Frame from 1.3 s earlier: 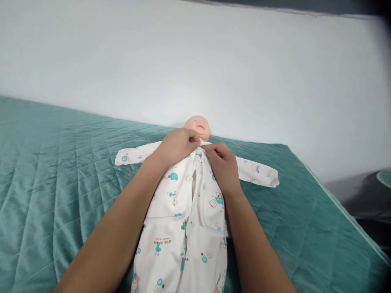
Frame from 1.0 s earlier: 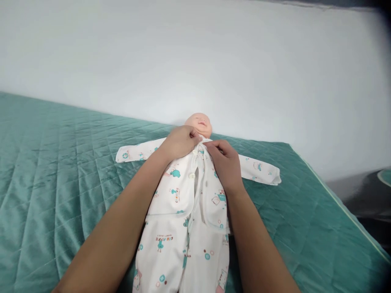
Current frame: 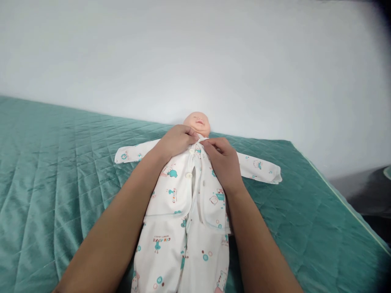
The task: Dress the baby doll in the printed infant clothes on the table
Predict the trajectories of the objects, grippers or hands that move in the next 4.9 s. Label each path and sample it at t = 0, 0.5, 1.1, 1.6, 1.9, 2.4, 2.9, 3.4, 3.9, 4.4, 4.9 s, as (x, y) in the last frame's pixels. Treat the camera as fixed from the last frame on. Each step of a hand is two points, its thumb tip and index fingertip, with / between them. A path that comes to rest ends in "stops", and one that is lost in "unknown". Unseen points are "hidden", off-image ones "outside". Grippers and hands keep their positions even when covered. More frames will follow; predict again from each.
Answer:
left hand: (197, 140)/(196, 143) (197, 138)/(195, 145) (198, 133)/(196, 138) (195, 138)/(203, 135) (193, 135)/(201, 136) (190, 131)/(197, 131) (192, 149)/(196, 152) (189, 154)/(189, 155) (194, 154)/(196, 154) (192, 158)/(195, 156) (190, 158)/(192, 154)
right hand: (206, 143)/(201, 145) (206, 143)/(199, 146) (202, 144)/(195, 139) (203, 143)/(198, 140) (206, 143)/(201, 142) (216, 140)/(212, 141) (199, 167)/(206, 168) (206, 162)/(204, 163) (200, 160)/(198, 158) (201, 161)/(197, 158) (195, 165)/(194, 157)

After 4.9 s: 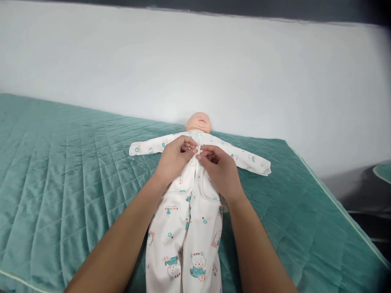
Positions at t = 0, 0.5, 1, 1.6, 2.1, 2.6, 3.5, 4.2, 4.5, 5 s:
left hand: (195, 149)/(197, 146) (198, 151)/(201, 145) (197, 149)/(198, 143) (197, 149)/(197, 147) (196, 147)/(195, 143) (197, 150)/(194, 143) (194, 165)/(191, 165) stops
right hand: (199, 155)/(198, 149) (199, 159)/(199, 151) (197, 160)/(197, 142) (198, 158)/(193, 146) (196, 157)/(198, 151) (197, 158)/(200, 154) (203, 174)/(210, 182) (198, 159)/(202, 171) (197, 163)/(200, 174) (200, 156)/(200, 166)

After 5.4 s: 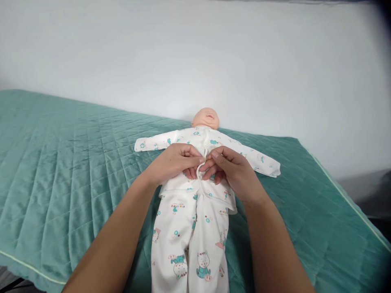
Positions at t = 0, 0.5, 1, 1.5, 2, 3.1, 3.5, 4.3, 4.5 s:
left hand: (205, 159)/(202, 165) (199, 162)/(203, 161) (198, 164)/(202, 158) (196, 141)/(201, 140) (192, 146)/(208, 142) (141, 152)/(142, 140) (134, 146)/(140, 136) (142, 186)/(139, 168) (143, 260)/(149, 235)
right hand: (212, 151)/(210, 161) (212, 150)/(210, 159) (213, 150)/(212, 159) (218, 146)/(216, 143) (213, 150)/(206, 149) (256, 174)/(266, 164) (259, 177)/(270, 166) (249, 211)/(262, 195) (226, 281)/(234, 245)

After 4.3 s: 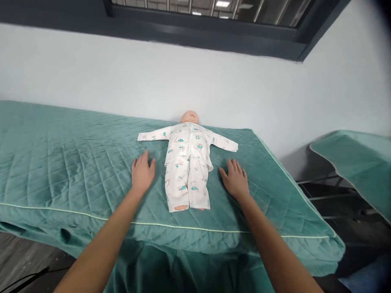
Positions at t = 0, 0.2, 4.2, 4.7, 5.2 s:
left hand: (153, 162)/(149, 152) (163, 196)/(164, 184) unknown
right hand: (221, 169)/(228, 161) (209, 199)/(212, 183) (268, 184)/(272, 178) (268, 183)/(272, 186) (225, 158)/(234, 144)

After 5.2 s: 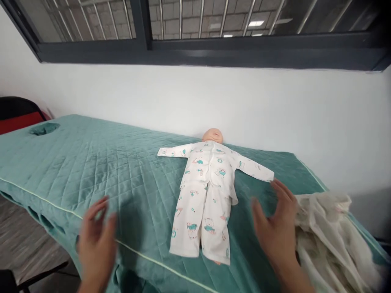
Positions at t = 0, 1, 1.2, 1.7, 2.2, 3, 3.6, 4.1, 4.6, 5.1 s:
right hand: (255, 197)/(269, 179) (216, 149)/(215, 145) (215, 150)/(214, 145) (215, 149)/(215, 145) (215, 150)/(215, 145) (216, 149)/(216, 145) (215, 150)/(216, 141) (218, 148)/(216, 145) (217, 153)/(218, 145) (217, 162)/(215, 154)

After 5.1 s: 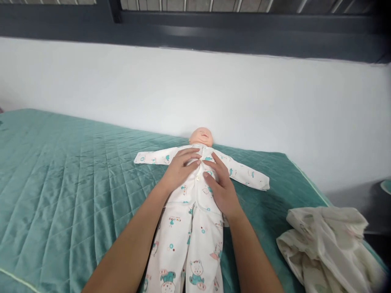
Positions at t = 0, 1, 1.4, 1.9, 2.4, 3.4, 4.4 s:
left hand: (200, 161)/(203, 159) (200, 163)/(202, 163) (199, 166)/(206, 166) (199, 175)/(199, 178) (198, 180)/(194, 182) (198, 177)/(193, 179) (198, 176)/(196, 178)
right hand: (205, 173)/(203, 162) (204, 174)/(203, 164) (207, 173)/(207, 165) (206, 174)/(203, 176) (200, 179)/(200, 180) stops

